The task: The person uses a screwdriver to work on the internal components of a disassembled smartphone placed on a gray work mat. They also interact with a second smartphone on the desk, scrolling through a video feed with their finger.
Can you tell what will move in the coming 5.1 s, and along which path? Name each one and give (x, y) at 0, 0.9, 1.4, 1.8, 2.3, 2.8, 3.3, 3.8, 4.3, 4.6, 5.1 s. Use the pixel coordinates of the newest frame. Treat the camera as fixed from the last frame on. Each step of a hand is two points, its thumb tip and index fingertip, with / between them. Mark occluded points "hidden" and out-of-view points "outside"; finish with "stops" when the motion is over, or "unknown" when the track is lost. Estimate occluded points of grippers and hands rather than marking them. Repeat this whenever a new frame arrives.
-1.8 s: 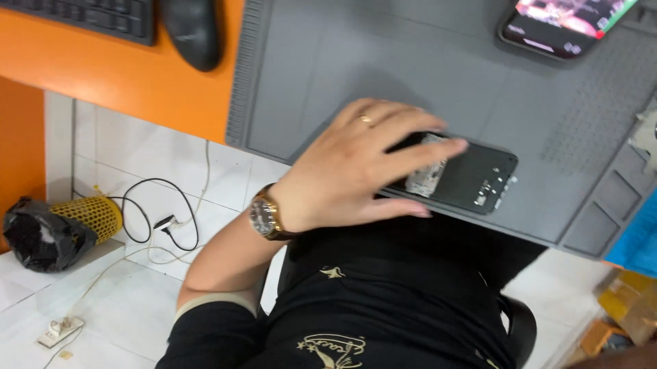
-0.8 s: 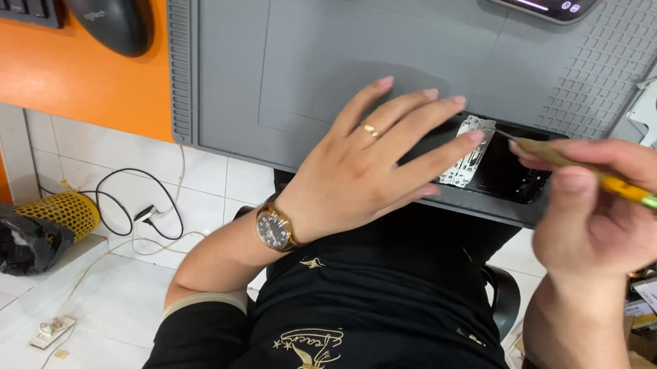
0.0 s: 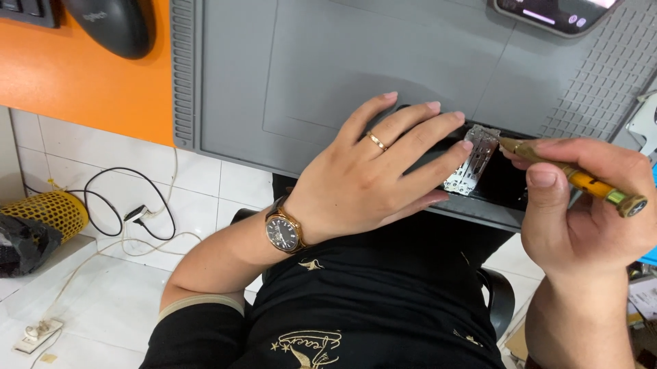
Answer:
yellow-handled precision screwdriver: (567, 172) (558, 155) (512, 146) (501, 145) (492, 144) (500, 146) (496, 144) (491, 148) (487, 151) (486, 150) (484, 147)
disassembled black smartphone with silver hinge plate: (472, 161) (469, 164) (467, 165) (464, 166) (462, 165) (463, 166) (462, 167) stops
left hand: (448, 180)/(461, 148) (448, 186)/(458, 145) (448, 188)/(455, 145) (447, 186)/(453, 147) (447, 189)/(456, 148) (447, 187)/(456, 148) (447, 188)/(455, 148) (438, 204)/(459, 152) (445, 134)/(437, 129) (441, 147)/(446, 122) (436, 145)/(442, 118)
right hand: (542, 166)/(558, 148) (522, 158)/(539, 108) (521, 168)/(533, 145) (507, 149)/(531, 149) (495, 153)/(514, 146) (506, 154)/(518, 153) (501, 156)/(515, 149) (514, 162)/(510, 151) (505, 156)/(552, 197) (502, 150)/(570, 188) (504, 172)/(503, 151)

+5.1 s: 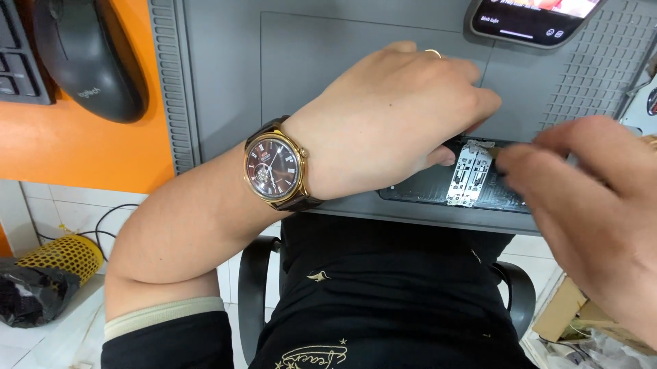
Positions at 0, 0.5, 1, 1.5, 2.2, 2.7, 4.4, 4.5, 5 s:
yellow-handled precision screwdriver: (494, 153) (505, 154) (582, 141) (579, 141) (563, 170) (537, 181) (532, 155) (526, 161) (535, 163)
left hand: (443, 155)/(447, 130) (444, 156)/(450, 130) (460, 120)/(459, 98) (488, 95)/(470, 100) (458, 98)/(439, 82) (452, 122)/(435, 96) (432, 125)/(427, 101) stops
right hand: (518, 177)/(514, 155) (530, 176)/(516, 149) (554, 142)/(576, 126) (548, 132)/(584, 121) (533, 159)/(542, 146) (501, 169)/(508, 137) (505, 182)/(530, 134) (504, 182)/(545, 153) (508, 184)/(540, 152)

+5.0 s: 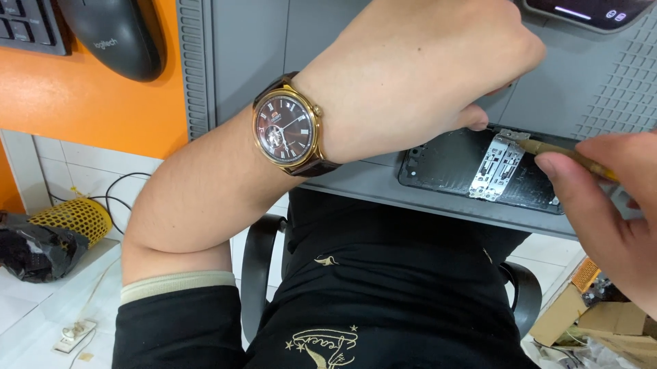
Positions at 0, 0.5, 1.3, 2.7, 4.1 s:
yellow-handled precision screwdriver: (575, 159) (535, 153) (524, 147) hidden hidden
left hand: (466, 110)/(467, 78) (475, 120)/(471, 89) (472, 116)/(475, 87) (441, 107)/(450, 88) (446, 101)/(482, 84)
right hand: (541, 179)/(581, 148) (535, 161)/(583, 179) (532, 164)/(551, 146) (554, 163)/(537, 176) (519, 152)/(507, 163)

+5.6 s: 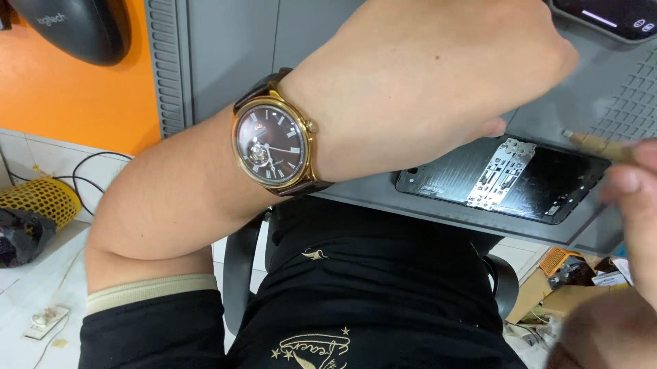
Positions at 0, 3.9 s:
left hand: (470, 90)/(479, 83) (473, 69)/(438, 100)

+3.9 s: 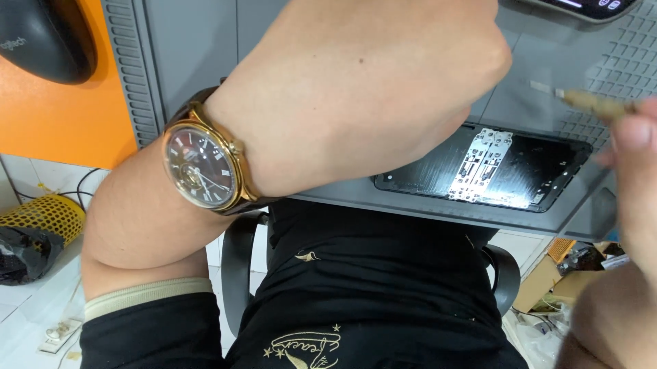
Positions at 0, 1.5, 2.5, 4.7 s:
yellow-handled precision screwdriver: hidden (589, 172) (535, 151) (598, 166)
left hand: (432, 60)/(400, 94) (433, 49)/(413, 90) (429, 70)/(421, 83) (430, 49)/(420, 73)

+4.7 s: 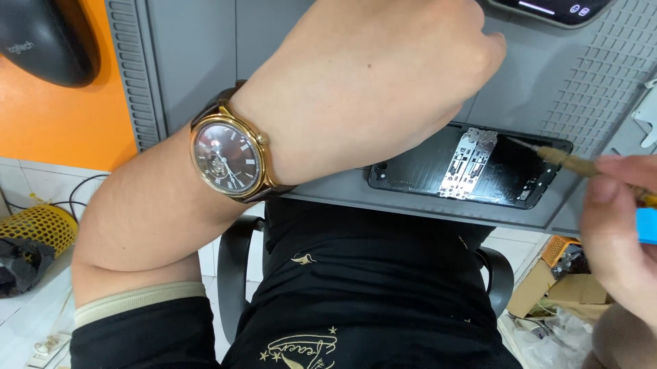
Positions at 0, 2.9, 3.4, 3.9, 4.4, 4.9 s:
yellow-handled precision screwdriver: (583, 166) hidden hidden outside (600, 80) (544, 153)
right hand: (592, 184)/(592, 162) (563, 198)/(534, 128) (548, 171)/(585, 162) outside (585, 72)/(587, 49) (573, 172)/(562, 135)

